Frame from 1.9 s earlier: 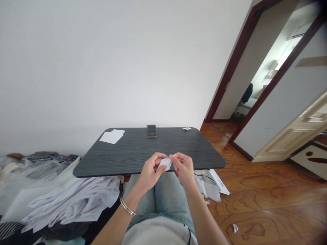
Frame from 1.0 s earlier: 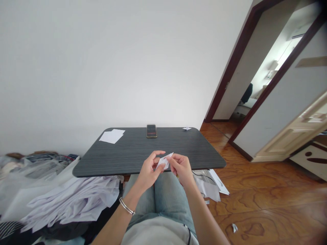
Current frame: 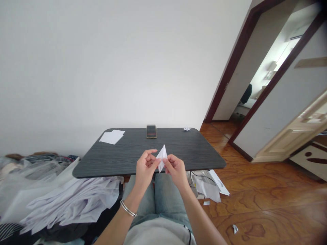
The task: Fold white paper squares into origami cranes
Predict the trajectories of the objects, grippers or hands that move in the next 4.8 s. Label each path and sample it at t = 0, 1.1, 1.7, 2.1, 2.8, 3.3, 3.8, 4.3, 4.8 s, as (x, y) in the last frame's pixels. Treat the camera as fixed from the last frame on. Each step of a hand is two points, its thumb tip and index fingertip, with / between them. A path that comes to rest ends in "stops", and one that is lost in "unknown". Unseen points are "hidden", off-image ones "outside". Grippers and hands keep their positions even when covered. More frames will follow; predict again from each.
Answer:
partly folded white origami paper: (162, 157) (158, 154) (160, 159) (161, 161) (160, 162) (161, 163) (161, 161) (161, 165) (160, 167)
left hand: (162, 158)/(157, 152) (158, 154)/(158, 155) (159, 157)/(155, 150) (158, 159)/(156, 158) (160, 161)/(156, 160) (156, 162)/(156, 163) (154, 163)/(159, 164) (156, 163)/(159, 165) (156, 163)/(155, 162)
right hand: (163, 158)/(165, 165) (162, 160)/(159, 160) (163, 158)/(162, 157) (164, 158)/(164, 160) (163, 160)/(163, 161) (165, 159)/(167, 160) (164, 157)/(165, 161) (163, 161)/(162, 161) (163, 164)/(163, 164)

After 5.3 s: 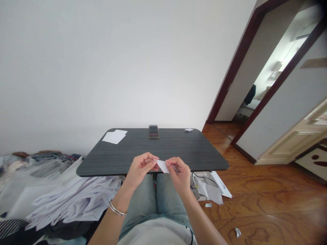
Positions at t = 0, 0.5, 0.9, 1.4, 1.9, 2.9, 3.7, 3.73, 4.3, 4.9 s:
left hand: (159, 161)/(158, 161) (158, 159)/(158, 160) (158, 160)/(156, 161) (159, 162)/(156, 163) (156, 160)/(155, 162) (160, 166)/(154, 167) (159, 166)/(157, 165) (159, 166)/(158, 166) (158, 166)/(154, 165) (159, 160)/(156, 161)
right hand: (167, 163)/(165, 166) (166, 165)/(164, 167) (166, 166)/(165, 168) (166, 168)/(165, 171) (167, 168)/(166, 173) (168, 170)/(165, 176) (163, 167)/(161, 171) (163, 168)/(161, 171) (163, 169)/(158, 171) (163, 166)/(159, 166)

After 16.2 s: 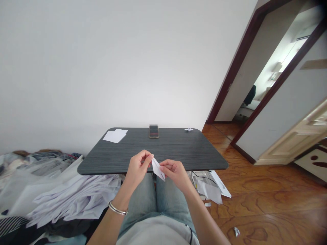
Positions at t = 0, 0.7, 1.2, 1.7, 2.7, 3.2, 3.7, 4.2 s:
partly folded white origami paper: (158, 169) (159, 166) (159, 166) (159, 167) (158, 164) (159, 167) (160, 165) (162, 156)
left hand: (154, 155)/(152, 161) (160, 159)/(156, 158) (159, 158)/(156, 157) (162, 163)/(158, 160) (156, 155)/(157, 151) (160, 162)/(158, 153) (154, 158)/(159, 153) (159, 162)/(160, 163)
right hand: (159, 168)/(158, 169) (160, 167)/(161, 169) (161, 163)/(163, 170) (161, 166)/(163, 171) (162, 163)/(162, 169) (161, 164)/(161, 170) (164, 160)/(164, 165) (168, 162)/(167, 154)

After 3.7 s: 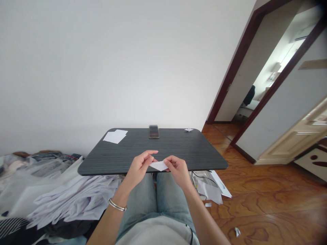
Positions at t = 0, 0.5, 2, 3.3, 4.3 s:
partly folded white origami paper: (159, 165) (162, 156) (166, 158) stops
left hand: (154, 158)/(159, 153) (159, 162)/(160, 163) (159, 163)/(159, 167) (160, 160)/(160, 157) (160, 162)/(157, 164)
right hand: (164, 161)/(163, 165) (168, 162)/(167, 154) (163, 165)/(164, 165) stops

